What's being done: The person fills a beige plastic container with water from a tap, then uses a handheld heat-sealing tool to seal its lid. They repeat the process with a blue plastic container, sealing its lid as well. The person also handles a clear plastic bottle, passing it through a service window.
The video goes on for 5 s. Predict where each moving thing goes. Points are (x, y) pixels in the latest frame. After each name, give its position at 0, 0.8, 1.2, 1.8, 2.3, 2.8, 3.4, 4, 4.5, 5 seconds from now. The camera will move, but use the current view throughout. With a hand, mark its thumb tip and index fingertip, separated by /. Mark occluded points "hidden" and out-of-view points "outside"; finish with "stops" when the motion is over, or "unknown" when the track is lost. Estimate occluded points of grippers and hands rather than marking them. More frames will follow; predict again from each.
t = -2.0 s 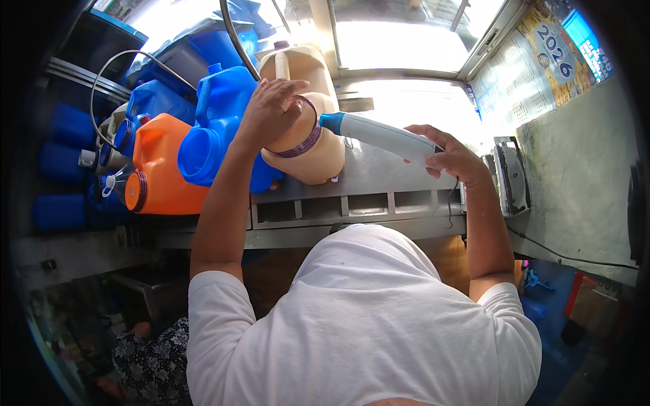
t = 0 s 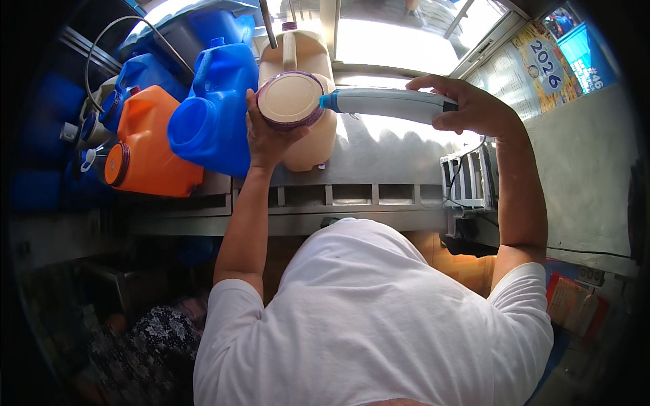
white heat gun with blue nozzle: (391, 104) (345, 118) (316, 73) (316, 64) (303, 67) (317, 111) (380, 139) (375, 138) (382, 125) (371, 154)
left hand: (310, 132)/(247, 93) (319, 133)/(252, 95) (321, 132)/(252, 91) (315, 134)/(270, 80) (317, 135)/(277, 81) (310, 134)/(277, 81) (246, 83)/(273, 80) (242, 115)/(257, 102) (245, 123)/(261, 109) (260, 136)/(268, 112)
right hand: (435, 127)/(407, 89) (403, 141)/(368, 97) (351, 92)/(335, 56) (344, 75)/(339, 45) (330, 76)/(323, 46) (366, 129)/(335, 85) (415, 167)/(403, 133) (411, 159)/(396, 130) (416, 154)/(404, 122) (406, 185)/(399, 150)

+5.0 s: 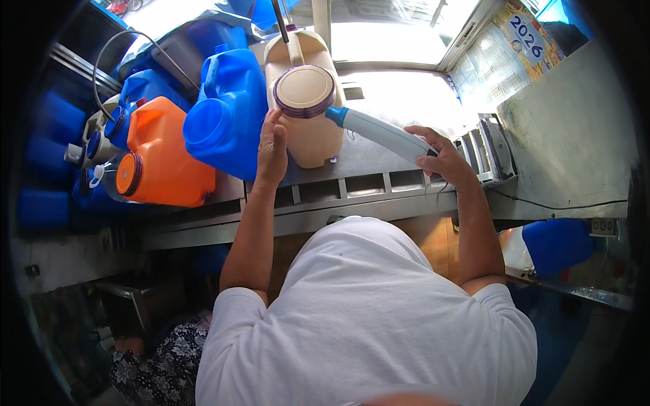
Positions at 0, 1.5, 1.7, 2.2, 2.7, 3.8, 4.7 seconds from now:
white heat gun with blue nozzle: (384, 135) (352, 155) (370, 145) (348, 151) (366, 144) (382, 126) (341, 130)
left hand: (279, 126)/(280, 108) (257, 112)/(261, 89) (256, 115)/(260, 91) (260, 102)/(263, 84) (270, 100)/(269, 81) (332, 113)/(264, 81) (326, 123)/(264, 86)
right hand: (420, 159)/(408, 129) (394, 190)/(392, 155) (402, 186)/(402, 151) (399, 189)/(397, 148) (395, 188)/(397, 153) (424, 175)/(422, 134) (398, 170)/(391, 123)

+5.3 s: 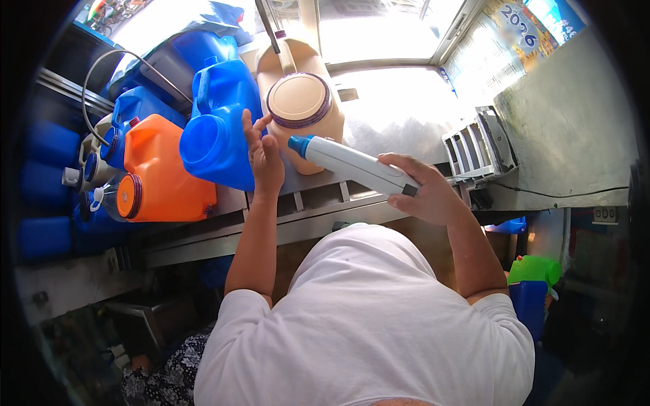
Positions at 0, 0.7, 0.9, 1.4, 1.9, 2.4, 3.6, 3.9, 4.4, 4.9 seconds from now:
white heat gun with blue nozzle: (353, 165) (389, 105) (385, 100) (483, 96) (501, 135) stops
beige jug with purple-sealed lid: (300, 104) (306, 99) (305, 98) (314, 93) (308, 101) (300, 100) (272, 113) (273, 111) (277, 106) (290, 108)
left hand: (273, 138)/(245, 110) (286, 128)/(245, 108) (308, 131)/(253, 108) (307, 133)/(257, 107) (271, 134)/(240, 119) (288, 134)/(260, 110) (203, 174)/(160, 164) (150, 210)/(117, 211) (153, 212)/(122, 209) (153, 211)/(123, 207)
right hand: (395, 199)/(385, 157) (424, 130)/(408, 101) (427, 124)/(407, 96) (494, 117)/(488, 105) (505, 150)/(511, 143) (418, 102)/(419, 83) (289, 118)/(292, 75) (287, 117)/(295, 74) (292, 122)/(299, 75) (283, 95)/(306, 69)

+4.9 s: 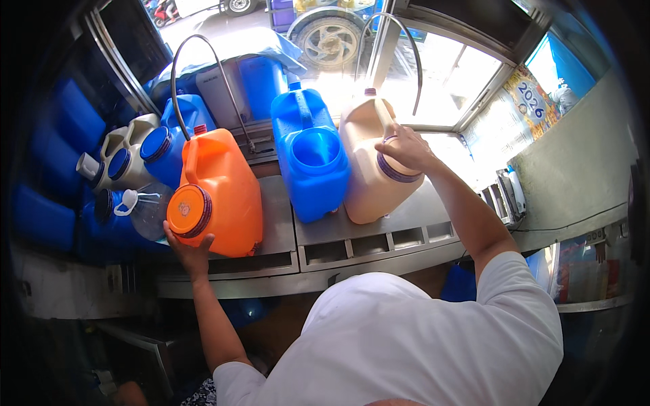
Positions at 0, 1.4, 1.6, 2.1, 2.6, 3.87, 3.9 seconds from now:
beige jug with purple-sealed lid: (378, 160) (374, 176) (375, 177) (375, 184) (372, 197) (283, 180) (282, 182)
blue jug with open mouth: (310, 152) (297, 153) (296, 162) (305, 249) (288, 264) (283, 316) (287, 316)
left hand: (213, 235)/(166, 222) (307, 175)/(257, 136) (312, 192)/(257, 158) (333, 309)/(255, 301) (308, 333)/(227, 308) (270, 389)/(235, 345) (272, 388)/(240, 343)
right hand: (379, 148)/(392, 129) (373, 154)/(366, 127) (374, 155)/(366, 129) (375, 171)/(356, 144) (373, 188)/(352, 167) (282, 142)/(290, 140) (298, 149)/(303, 148)

